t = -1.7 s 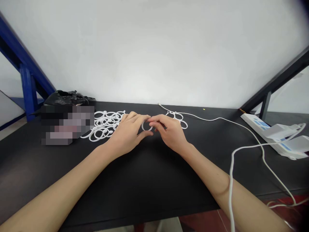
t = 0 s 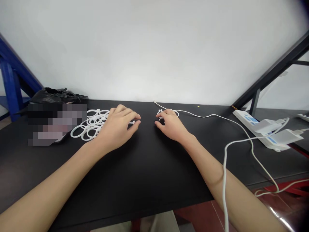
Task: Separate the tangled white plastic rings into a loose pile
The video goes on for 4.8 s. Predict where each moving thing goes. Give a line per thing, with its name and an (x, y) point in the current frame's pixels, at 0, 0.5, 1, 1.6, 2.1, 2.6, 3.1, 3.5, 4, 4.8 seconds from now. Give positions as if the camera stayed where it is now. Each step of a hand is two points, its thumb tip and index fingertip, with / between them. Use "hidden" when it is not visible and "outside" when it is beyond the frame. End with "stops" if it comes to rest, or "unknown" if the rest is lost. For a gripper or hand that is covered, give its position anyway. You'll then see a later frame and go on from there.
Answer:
white plastic ring: (161, 121) (149, 134) (147, 124) (154, 152) (145, 141) (143, 125) (135, 119) (110, 107) hidden hidden
white plastic ring: (169, 119) (169, 119) (169, 119) (169, 119) (169, 119) hidden hidden hidden (167, 120) (147, 123)
left hand: (139, 121)/(140, 120) (143, 129)/(144, 127) (140, 125)/(144, 120) (150, 138)/(145, 134) (144, 133)/(144, 134) (146, 124)/(142, 120) (139, 119)/(137, 116) (117, 106)/(114, 109) (118, 99)/(119, 106) (145, 128)/(147, 118)
right hand: (157, 122)/(156, 117) (157, 122)/(149, 121) (146, 129)/(146, 125) (147, 125)/(147, 128) (149, 125)/(146, 128) (145, 120)/(148, 122) (149, 115)/(150, 117) (163, 114)/(163, 114) (164, 120)/(162, 118) (149, 120)/(147, 121)

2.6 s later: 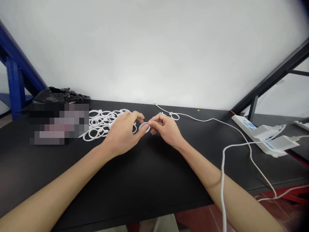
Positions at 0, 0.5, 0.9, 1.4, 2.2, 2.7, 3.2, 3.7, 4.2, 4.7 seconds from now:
white plastic ring: (144, 128) (137, 122) (112, 109) hidden hidden hidden hidden hidden hidden hidden
white plastic ring: hidden hidden hidden (167, 123) (149, 126) (144, 130) (130, 112) (106, 111) hidden hidden
white plastic ring: (161, 117) (161, 117) (161, 117) (161, 117) (161, 117) (161, 117) (160, 117) (158, 116) (154, 120) (142, 116)
left hand: (147, 127)/(143, 123) (140, 122)/(138, 119) (119, 108)/(115, 111) (121, 102)/(121, 108) (146, 131)/(148, 121) (150, 133)/(145, 129) (133, 116)/(130, 109) (110, 109)/(105, 108) (133, 118)/(133, 117) (145, 121)/(142, 115)
right hand: (146, 123)/(149, 125) (151, 119)/(151, 120) (164, 117)/(163, 118) (164, 123)/(162, 121) (150, 124)/(148, 124) (147, 125)/(147, 126) (153, 117)/(152, 117) (157, 121)/(157, 116) (156, 122)/(155, 123) (147, 124)/(145, 121)

